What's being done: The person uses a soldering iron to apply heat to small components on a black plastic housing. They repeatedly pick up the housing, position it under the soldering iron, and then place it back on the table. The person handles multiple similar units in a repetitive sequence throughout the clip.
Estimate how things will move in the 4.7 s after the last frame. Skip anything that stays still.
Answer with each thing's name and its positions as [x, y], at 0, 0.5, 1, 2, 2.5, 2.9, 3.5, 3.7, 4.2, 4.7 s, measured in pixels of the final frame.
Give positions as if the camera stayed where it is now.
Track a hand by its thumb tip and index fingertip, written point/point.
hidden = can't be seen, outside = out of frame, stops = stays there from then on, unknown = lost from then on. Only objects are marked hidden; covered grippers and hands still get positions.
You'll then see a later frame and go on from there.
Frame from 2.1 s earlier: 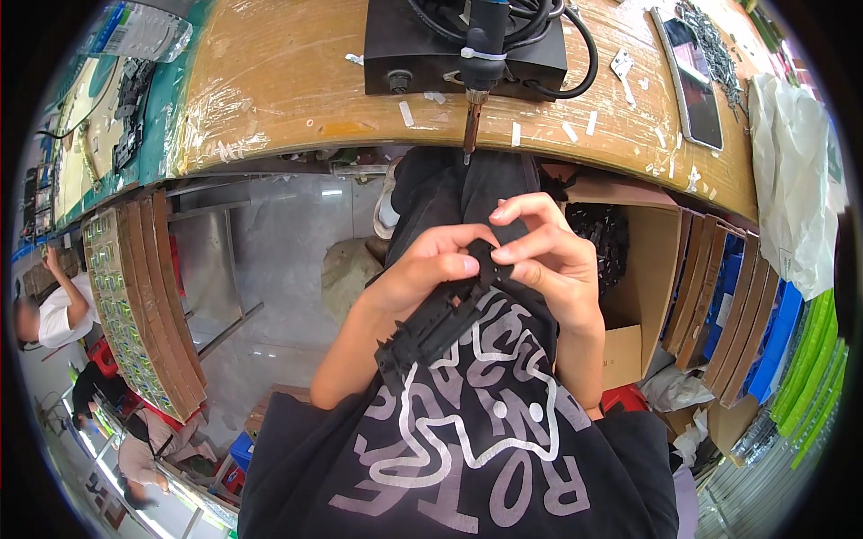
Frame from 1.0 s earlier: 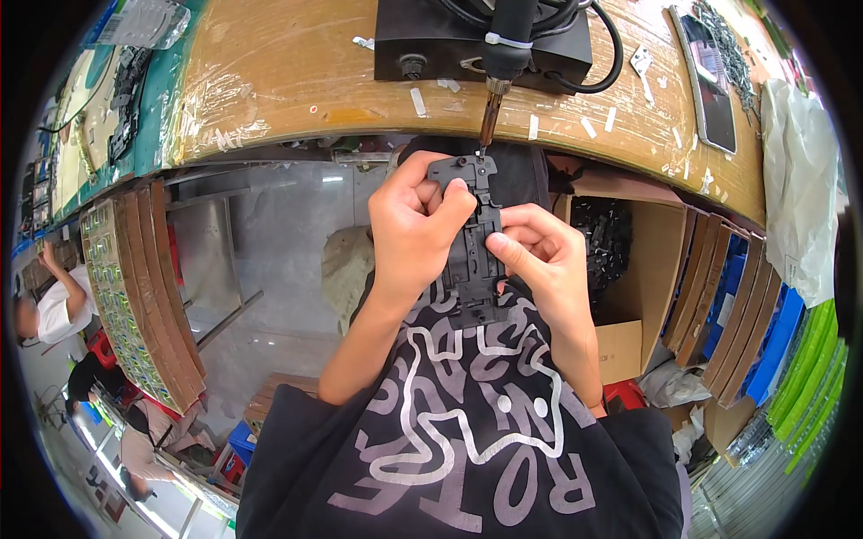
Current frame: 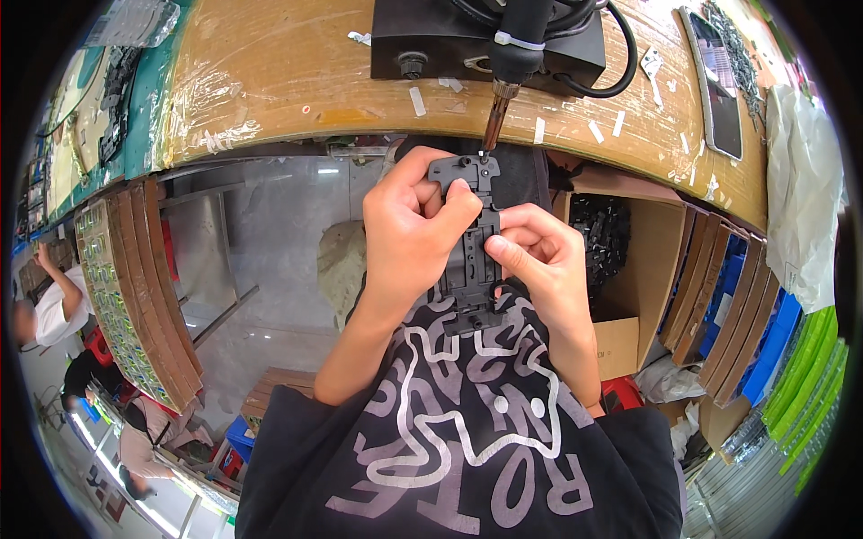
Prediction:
black plastic housing: [471, 243] [468, 235] [470, 238] [469, 233] [470, 234] [558, 214] hidden hidden hidden hidden
black plastic housing: hidden hidden hidden hidden hidden hidden outside outside outside [386, 203]
left hand: [465, 186]/[460, 172] [461, 175]/[456, 167] [462, 177]/[457, 163] [461, 170]/[459, 158] [462, 170]/[458, 160] [433, 196]/[424, 183] outside outside outside [397, 249]/[375, 177]
right hand: [491, 242]/[490, 229] [490, 233]/[488, 222] [491, 233]/[489, 222] [494, 228]/[488, 218] [494, 229]/[488, 219] [577, 213]/[573, 209] [712, 250]/[711, 247] [763, 178]/[769, 167] [731, 78]/[729, 71] [740, 82]/[738, 75]

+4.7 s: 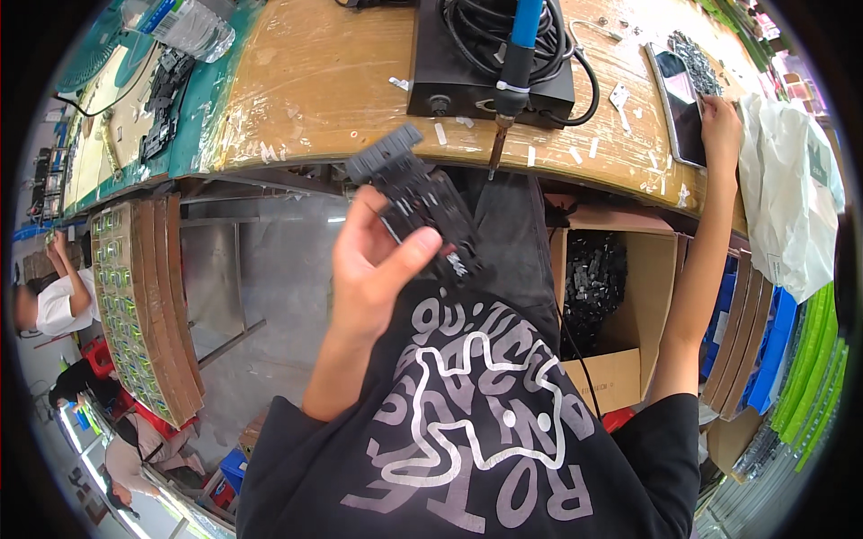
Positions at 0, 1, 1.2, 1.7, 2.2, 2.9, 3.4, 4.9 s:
black plastic housing: [418, 209] [454, 257] [464, 254] [459, 253] [476, 284] [481, 314] [501, 329] [486, 261]
small metal clip: hidden hidden [724, 122] [622, 225] [573, 251] [564, 254] [588, 274] hidden
left hand: [430, 236]/[413, 185] [468, 275]/[489, 258] [481, 272]/[501, 258] [500, 265]/[513, 231] [521, 287]/[505, 266] [524, 311]/[499, 294] [521, 300]/[523, 251] [488, 219]/[484, 197]
right hand: [710, 104]/[708, 98] [729, 120]/[731, 110] [726, 127]/[726, 121] [627, 225]/[641, 217] [571, 252]/[586, 243] [573, 246]/[575, 245] [601, 279]/[582, 261] [508, 247]/[507, 238]

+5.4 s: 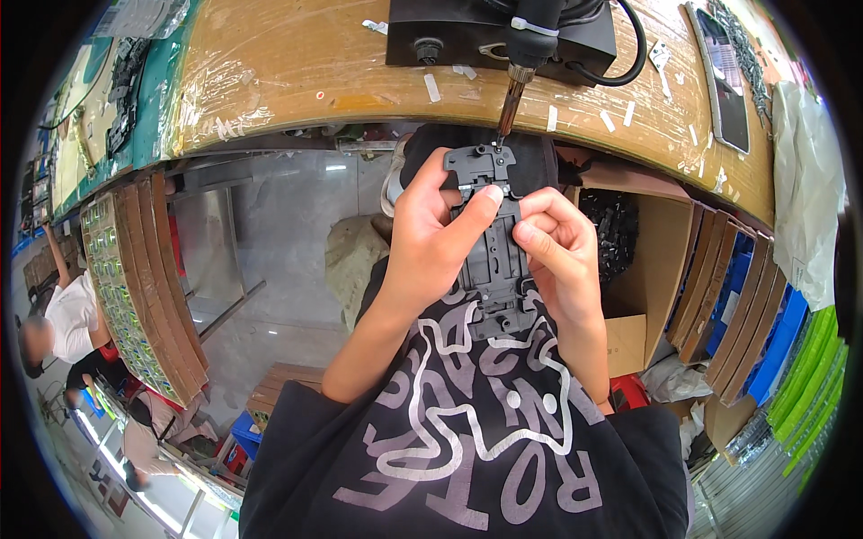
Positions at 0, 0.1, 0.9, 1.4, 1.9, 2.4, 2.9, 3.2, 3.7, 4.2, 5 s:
black plastic housing: [491, 241] [491, 241] [488, 237] [488, 227] [487, 228] [485, 226] [515, 222] [629, 221] hidden hidden hidden
black plastic housing: outside outside outside outside outside outside outside outside outside hidden [492, 262]
left hand: [495, 192]/[491, 163] [495, 192]/[490, 163] [492, 190]/[488, 161] [495, 182]/[488, 152] [492, 179]/[487, 151] [491, 178]/[486, 151] [498, 203]/[481, 175] [336, 79]/[346, 71] outside outside [500, 339]/[502, 254]
right hand: [522, 226]/[516, 214] [521, 226]/[518, 215] [519, 222]/[515, 211] [518, 211]/[511, 202] [521, 211]/[516, 204] [520, 210]/[514, 202] [540, 214]/[541, 207] [642, 234]/[643, 240] [757, 220]/[764, 218] [748, 93]/[751, 88] [570, 226]/[572, 210]

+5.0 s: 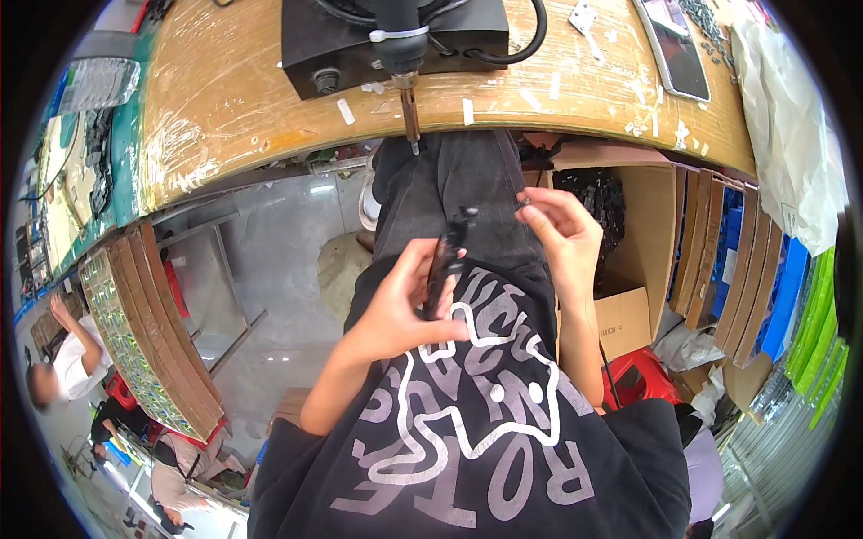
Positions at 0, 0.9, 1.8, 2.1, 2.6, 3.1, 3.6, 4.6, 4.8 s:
black plastic housing: [448, 263] [471, 264] [460, 271] [463, 275] [412, 299] [419, 238] stops
small metal clip: [525, 201] [514, 223] [501, 226] [504, 233] hidden hidden hidden hidden hidden
left hand: [467, 338]/[460, 253] [481, 287]/[468, 266] [469, 286]/[460, 266] [459, 294]/[455, 269] [434, 251]/[456, 246] [413, 186]/[412, 166] [416, 191]/[412, 172] [416, 186]/[412, 166] [415, 184]/[411, 162]
right hand: [528, 213]/[528, 196] [523, 227]/[528, 214] [509, 225]/[511, 209] [510, 236]/[507, 224] [473, 238]/[466, 218] [450, 248]/[454, 227] [453, 251]/[456, 229] [451, 247]/[455, 226] [451, 243]/[455, 222]

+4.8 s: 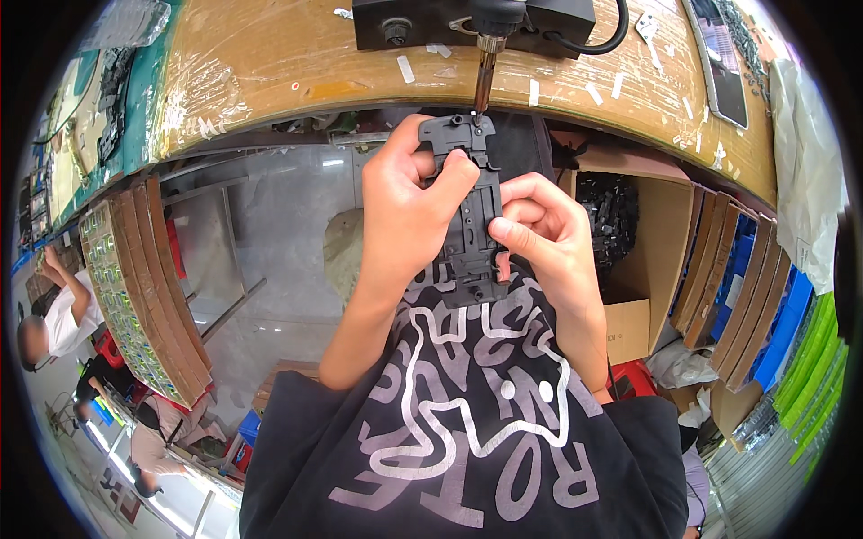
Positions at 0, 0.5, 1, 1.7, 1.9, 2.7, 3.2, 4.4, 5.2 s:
black plastic housing: [468, 210] [468, 207] [470, 205] [469, 206] [469, 204] [616, 245] hidden hidden hidden
black plastic housing: hidden hidden hidden hidden hidden hidden outside [254, 225] [508, 262]
small metal clip: hidden hidden hidden hidden hidden hidden hidden [749, 78] [549, 224]
left hand: [465, 158]/[462, 135] [463, 153]/[461, 131] [462, 153]/[460, 131] [462, 151]/[461, 130] [462, 149]/[460, 127] outside outside [271, 210]/[270, 161] [522, 268]/[511, 231]
right hand: [494, 225]/[498, 205] [494, 222]/[499, 202] [494, 222]/[498, 202] [494, 220]/[498, 202] [494, 217]/[497, 200] [645, 234]/[648, 237] [780, 148]/[787, 144] [758, 91]/[761, 81] [566, 232]/[594, 179]

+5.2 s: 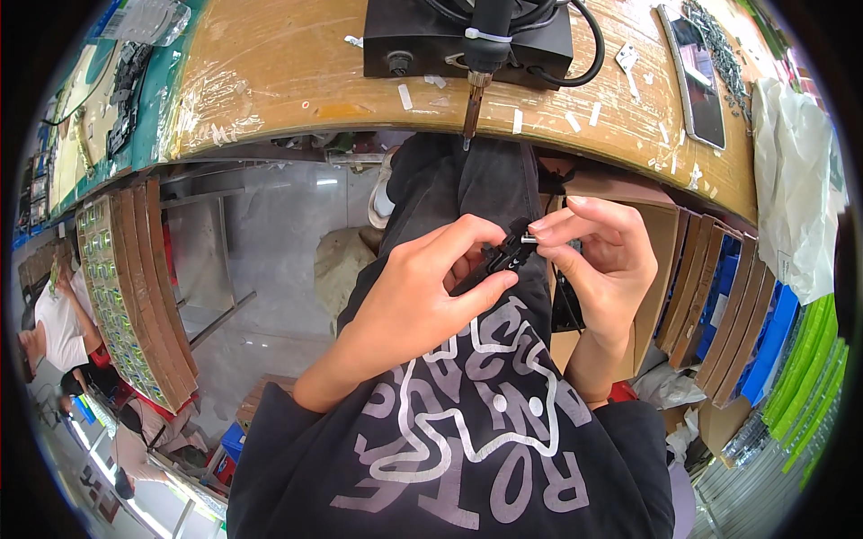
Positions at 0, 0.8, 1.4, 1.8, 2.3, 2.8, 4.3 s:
black plastic housing: [488, 267] [481, 267] [469, 283] [433, 311] [458, 237] [458, 236] [456, 222]
left hand: [504, 280]/[494, 247] [497, 279]/[493, 247] [491, 297]/[487, 258] [476, 263]/[501, 271] [462, 181]/[460, 173] [461, 178]/[459, 170] [456, 167]/[456, 154]
right hand: [545, 248]/[570, 199] [531, 240]/[555, 191] [528, 250]/[528, 234] [512, 258]/[509, 247] [486, 237]/[490, 226] [490, 234]/[492, 221] [484, 216]/[486, 208]

